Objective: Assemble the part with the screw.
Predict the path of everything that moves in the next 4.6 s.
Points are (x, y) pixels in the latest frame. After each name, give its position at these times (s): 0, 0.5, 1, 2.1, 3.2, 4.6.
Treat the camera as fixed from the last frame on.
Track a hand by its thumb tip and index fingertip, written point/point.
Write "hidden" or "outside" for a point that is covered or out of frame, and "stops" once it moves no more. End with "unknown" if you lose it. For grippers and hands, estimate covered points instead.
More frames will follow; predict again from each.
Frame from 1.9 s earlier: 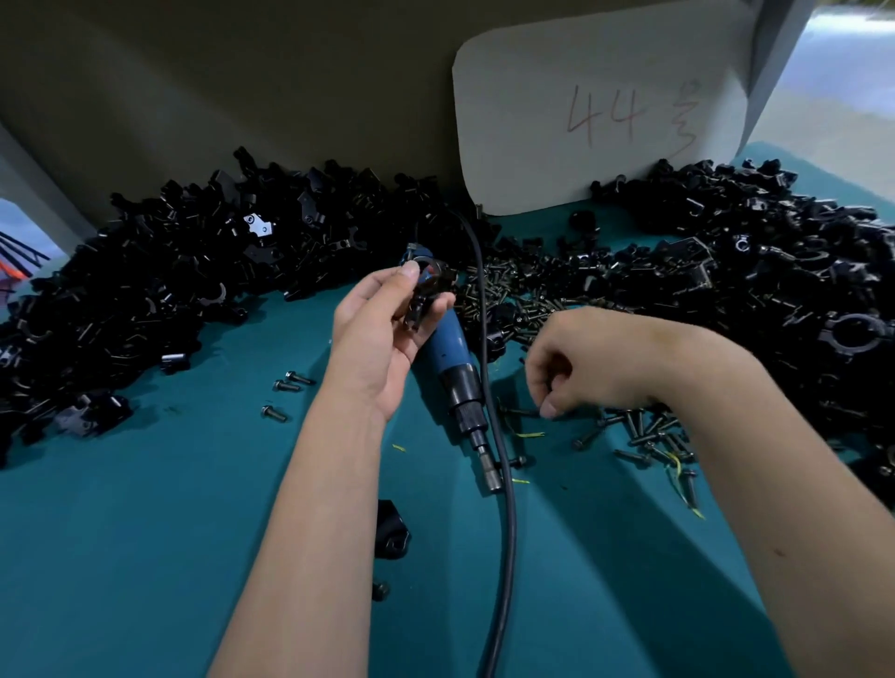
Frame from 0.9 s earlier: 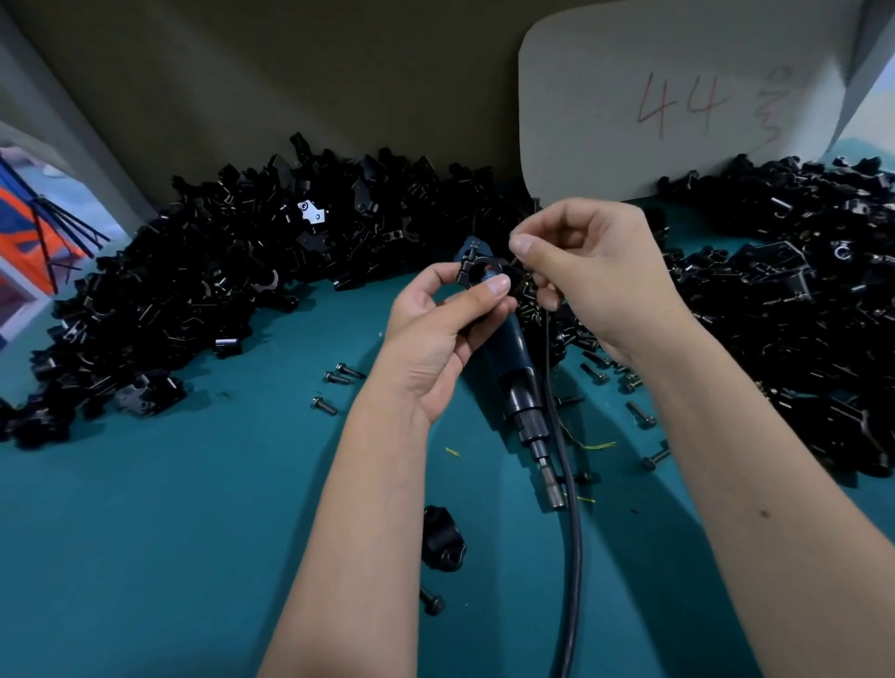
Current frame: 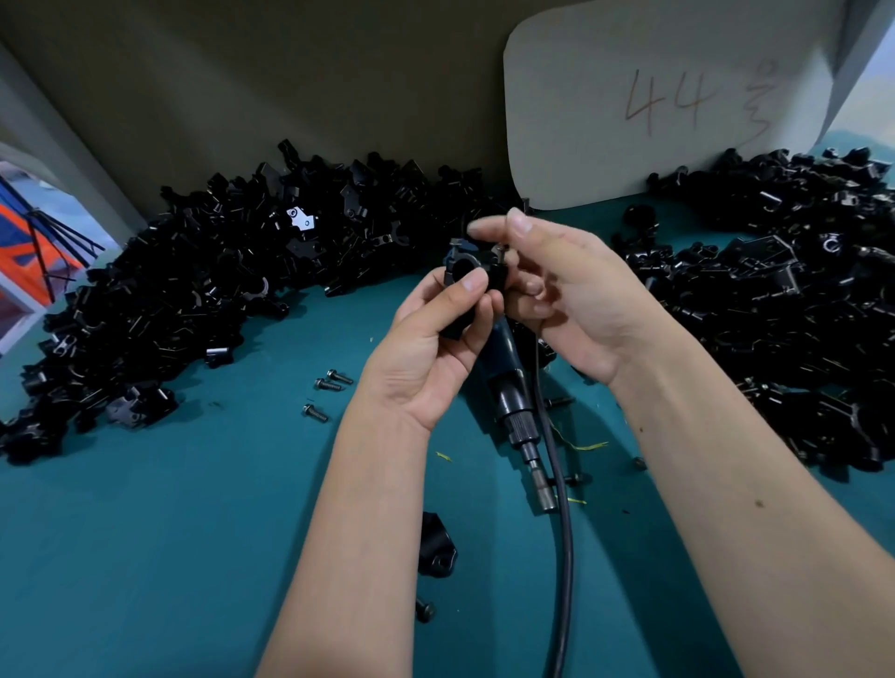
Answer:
black clamp assembly: (473, 278) (472, 279) (463, 278) (459, 295) (456, 297) (455, 282)
left hand: (484, 283)/(477, 271) (485, 284)/(474, 274) (474, 282)/(459, 275) (489, 310)/(458, 292) (488, 324)/(452, 301) (476, 305)/(450, 284)
right hand: (501, 231)/(484, 248) (484, 238)/(495, 260) (482, 242)/(473, 250) (461, 249)/(498, 298) (459, 263)/(481, 305) (470, 241)/(523, 301)

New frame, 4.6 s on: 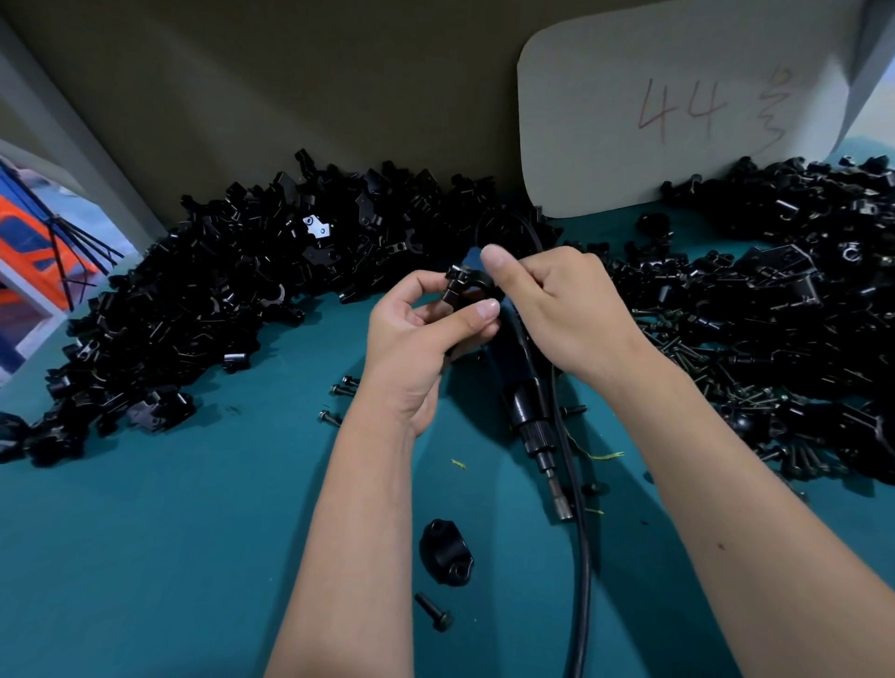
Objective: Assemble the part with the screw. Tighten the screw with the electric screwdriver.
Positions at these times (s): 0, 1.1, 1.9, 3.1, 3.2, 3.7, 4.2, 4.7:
blue electric screwdriver: (520, 380) (512, 378) (664, 242) (661, 260) (659, 259) (668, 257) stops
black clamp assembly: (471, 291) (435, 325) (457, 369) (460, 374) (459, 374) (463, 377) (466, 377) (471, 378)
left hand: (492, 313)/(466, 292) (422, 290)/(437, 318) (461, 347)/(447, 365) (474, 354)/(458, 369) (474, 355)/(459, 369) (491, 346)/(478, 370) (486, 352)/(479, 380) (489, 355)/(471, 376)
right hand: (486, 250)/(539, 310) (459, 331)/(526, 313) (643, 168)/(654, 197) (641, 215)/(659, 229) (641, 217)/(658, 230) (651, 211)/(668, 224) stops

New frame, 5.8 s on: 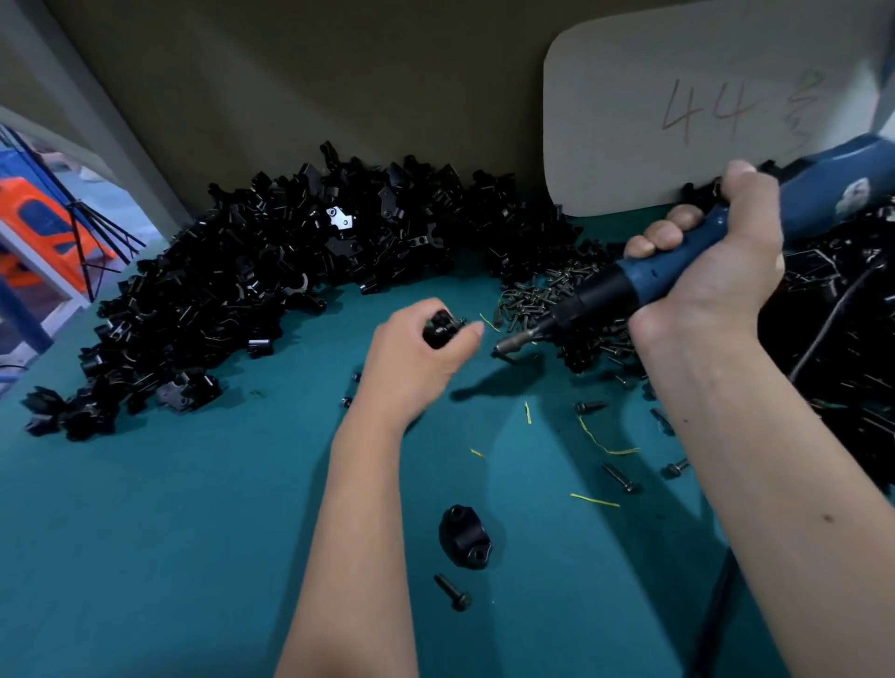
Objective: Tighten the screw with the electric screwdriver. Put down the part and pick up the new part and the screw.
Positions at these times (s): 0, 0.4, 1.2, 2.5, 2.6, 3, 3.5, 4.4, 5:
blue electric screwdriver: (695, 250) (670, 267) (671, 280) (638, 291) (643, 287) (651, 290) (664, 284) (603, 281) (493, 383)
black clamp assembly: (442, 330) (459, 346) (472, 344) (440, 346) (443, 346) (454, 345) (463, 344) (423, 344) (467, 322)
left hand: (479, 324)/(442, 347) (501, 360)/(455, 363) (497, 354)/(463, 364) (463, 339)/(425, 364) (467, 346)/(429, 366) (476, 350)/(443, 368) (489, 351)/(454, 369) (420, 305)/(424, 340) (444, 268)/(459, 306)
right hand: (704, 171)/(704, 204) (680, 197)/(690, 223) (670, 228)/(686, 243) (632, 244)/(644, 263) (635, 242)/(648, 262) (645, 245)/(658, 266) (661, 235)/(671, 253) (572, 224)/(594, 238) (500, 258)/(513, 285)

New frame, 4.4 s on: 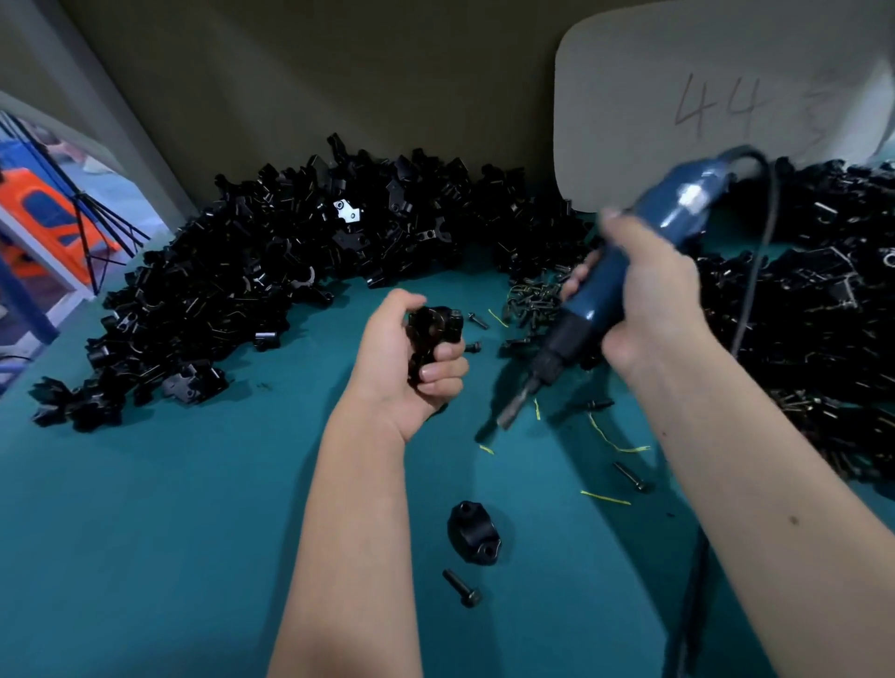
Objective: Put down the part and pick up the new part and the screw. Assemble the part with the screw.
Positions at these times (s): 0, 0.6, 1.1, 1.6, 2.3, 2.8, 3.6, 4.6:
blue electric screwdriver: (615, 277) (502, 379) stops
black clamp assembly: (432, 338) (477, 317) hidden hidden hidden hidden hidden hidden
black clamp cap: (685, 222) (685, 222) (685, 222) (685, 222) (665, 182) (520, 218) (605, 250) (544, 259)
black clamp body: hidden hidden hidden hidden hidden hidden (417, 288) (517, 282)
left hand: (429, 299)/(433, 335) (455, 262)/(469, 301) (749, 235)/(739, 266) (752, 257)/(759, 258) (622, 213)/(635, 215) (423, 283)/(416, 257) (400, 295)/(394, 266) (528, 300)/(529, 256)
right hand: (585, 218)/(607, 233) (511, 252)/(524, 280) (758, 212)/(787, 254) (794, 205)/(794, 212) (663, 202)/(682, 186) (496, 212)/(505, 210) (603, 255)/(596, 240) (557, 294)/(551, 254)

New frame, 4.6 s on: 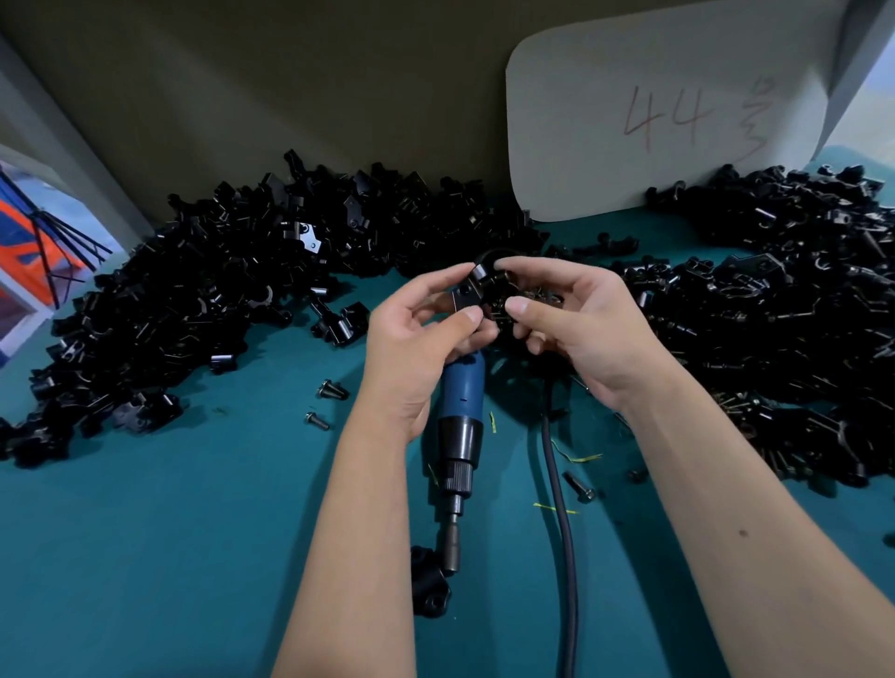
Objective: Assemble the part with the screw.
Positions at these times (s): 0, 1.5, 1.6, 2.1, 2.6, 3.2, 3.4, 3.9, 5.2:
black clamp cap: (494, 274) (467, 284) (462, 290) (471, 293) (487, 303) (494, 289) (487, 288) (491, 291) (482, 280)
black clamp body: (467, 298) (448, 308) (445, 313) (456, 314) (467, 330) (474, 320) (469, 320) (473, 320) (467, 303)
dark metal screw: hidden hidden hidden hidden hidden hidden (583, 318) (556, 284) hidden
left hand: (479, 315)/(476, 272) (464, 296)/(453, 270) (457, 298)/(447, 274) (462, 305)/(463, 289) (483, 307)/(477, 293) (493, 290)/(487, 281) (486, 288)/(478, 281) (488, 292)/(480, 280) (484, 305)/(474, 284)
right hand: (507, 308)/(499, 269) (479, 301)/(480, 290) (478, 292)/(481, 289) (468, 320)/(475, 309) (489, 345)/(494, 322) (582, 350)/(584, 333) (588, 309)/(592, 317) (572, 276)/(559, 282) (492, 259)/(513, 308)

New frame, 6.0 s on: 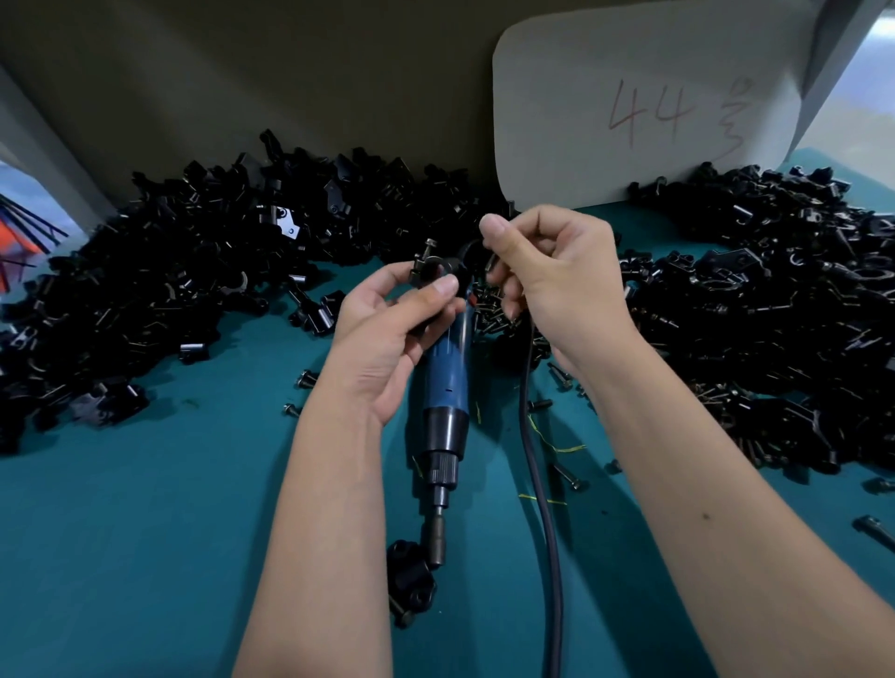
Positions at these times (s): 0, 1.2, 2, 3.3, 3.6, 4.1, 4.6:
black clamp cap: (442, 271) (442, 279) (448, 280) (450, 278) (461, 276) stops
black clamp body: (427, 301) (425, 304) (432, 306) (435, 303) (448, 299) stops
dark metal screw: (491, 261) (440, 259) (443, 249) (440, 249) (449, 244) (466, 252) (458, 256)
left hand: (452, 286)/(438, 274) (436, 258)/(448, 263) (440, 251)/(477, 262) (438, 257)/(460, 264) (446, 262)/(459, 263) (472, 279)/(462, 266) (475, 288)/(460, 272)
right hand: (486, 221)/(493, 257) (457, 268)/(446, 261) (450, 259)/(462, 271) (451, 257)/(465, 269) (459, 241)/(449, 242) (474, 247)/(468, 242) (465, 253)/(463, 252)

